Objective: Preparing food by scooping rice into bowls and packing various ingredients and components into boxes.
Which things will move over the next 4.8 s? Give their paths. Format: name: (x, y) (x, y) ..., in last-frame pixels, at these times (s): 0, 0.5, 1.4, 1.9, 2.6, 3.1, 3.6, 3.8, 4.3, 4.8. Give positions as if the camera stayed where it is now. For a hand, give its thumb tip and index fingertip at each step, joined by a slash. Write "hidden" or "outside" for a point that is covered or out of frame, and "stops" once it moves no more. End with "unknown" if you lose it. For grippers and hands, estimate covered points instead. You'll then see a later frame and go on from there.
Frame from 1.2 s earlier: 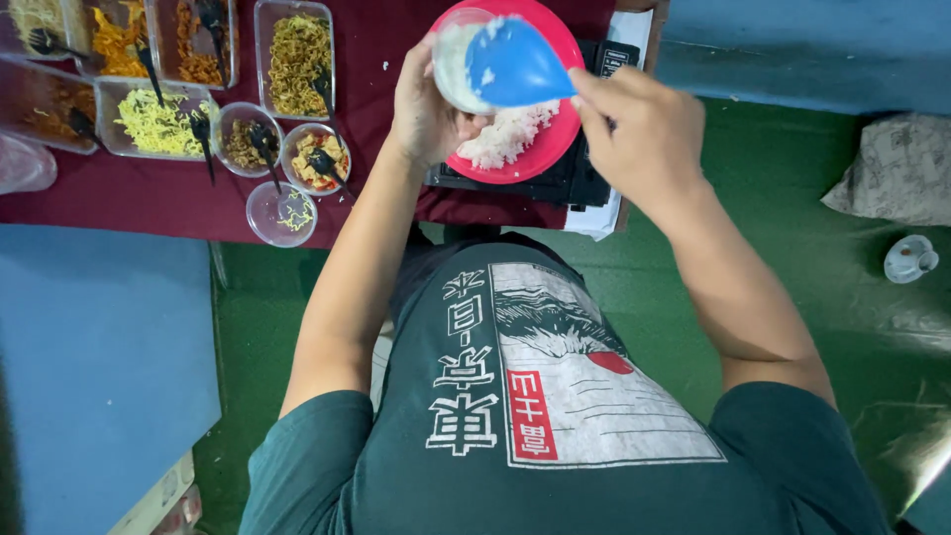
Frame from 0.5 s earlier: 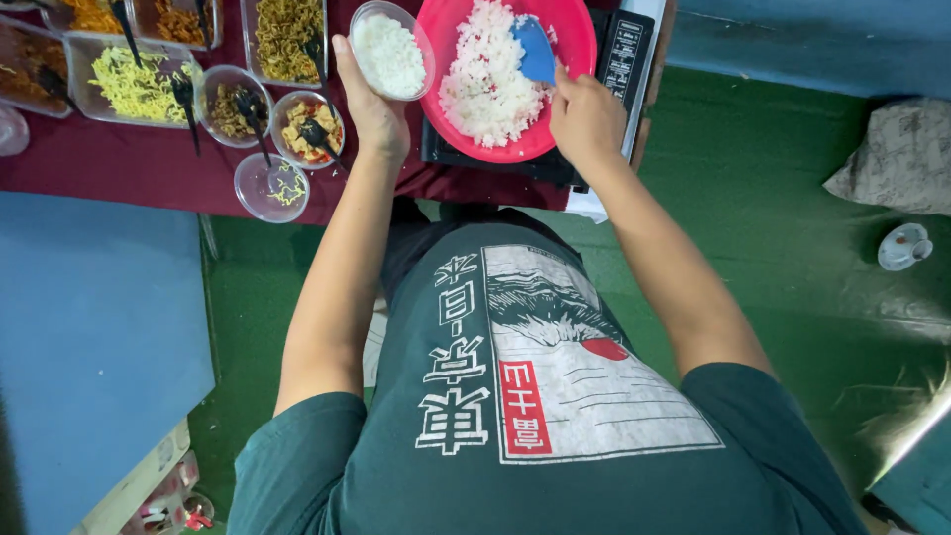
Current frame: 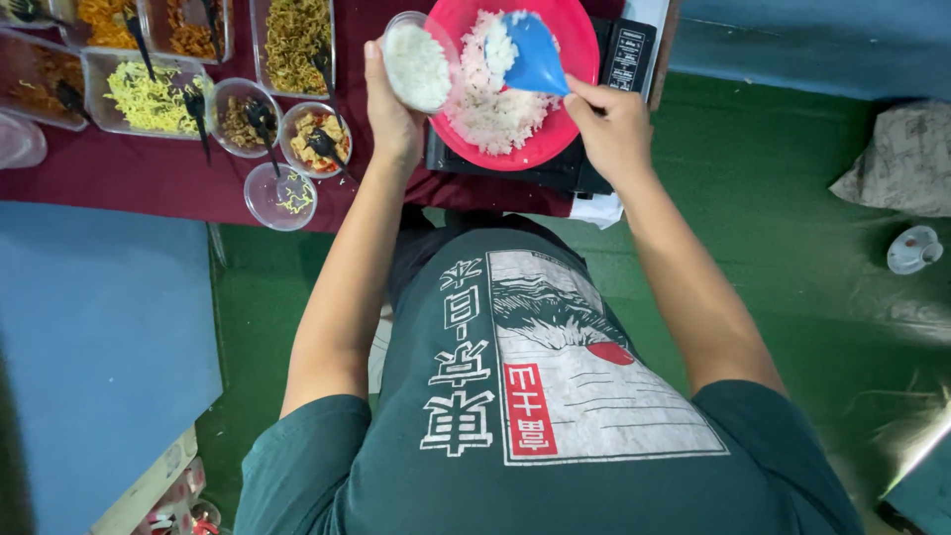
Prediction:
small clear plastic bowl of rice: (419, 62) (455, 61) (469, 57) (474, 75) (485, 84) (486, 85) (476, 69) (479, 78) (476, 83) (480, 92)
blue plastic rice paddle: (538, 62) (508, 25) (494, 72) (493, 92) (506, 94) (522, 88) (515, 77) (502, 93) (518, 79) (518, 103)
left hand: (368, 51)/(406, 30) (415, 48)/(460, 24) (442, 41)/(461, 20) (431, 40)/(463, 26) (439, 46)/(479, 35) (453, 54)/(503, 40) (434, 34)/(503, 38) (443, 36)/(496, 53) (445, 48)/(502, 56) (452, 49)/(499, 67)
right hand: (570, 96)/(566, 72) (570, 79)/(552, 53) (537, 113)/(525, 93) (539, 123)/(525, 107) (553, 131)/(543, 111) (568, 128)/(560, 104) (566, 119)/(559, 97) (552, 127)/(543, 104) (563, 111)/(562, 93) (565, 114)/(564, 105)

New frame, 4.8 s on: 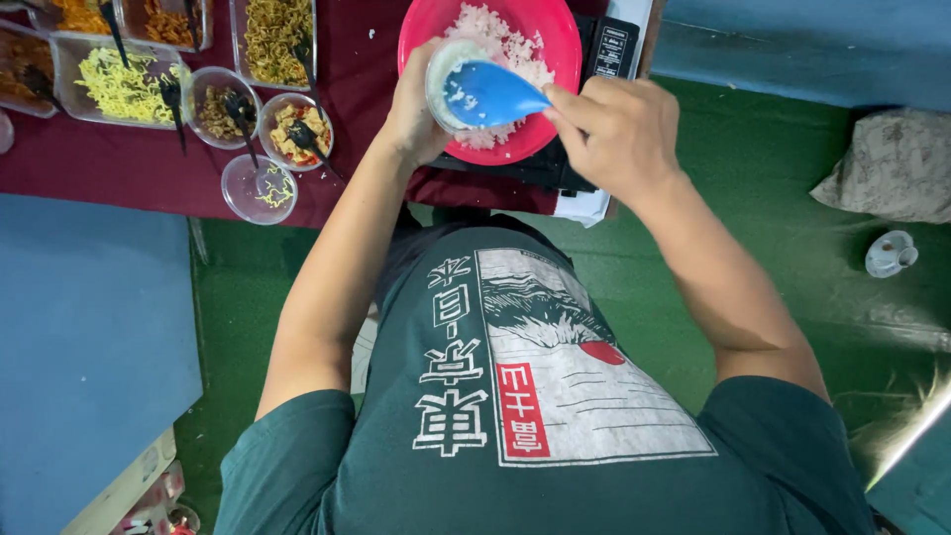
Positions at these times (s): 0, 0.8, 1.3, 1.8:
small clear plastic bowl of rice: (464, 85) (453, 61) (449, 49) (457, 45)
blue plastic rice paddle: (501, 95) (487, 70) (493, 52) (486, 45)
left hand: (435, 39)/(482, 59) (426, 28)/(464, 51) (438, 24)/(464, 2) (424, 11)/outside
right hand: (548, 107)/(546, 98) (530, 100)/(530, 84) (537, 87)/(536, 71) (536, 76)/(533, 66)

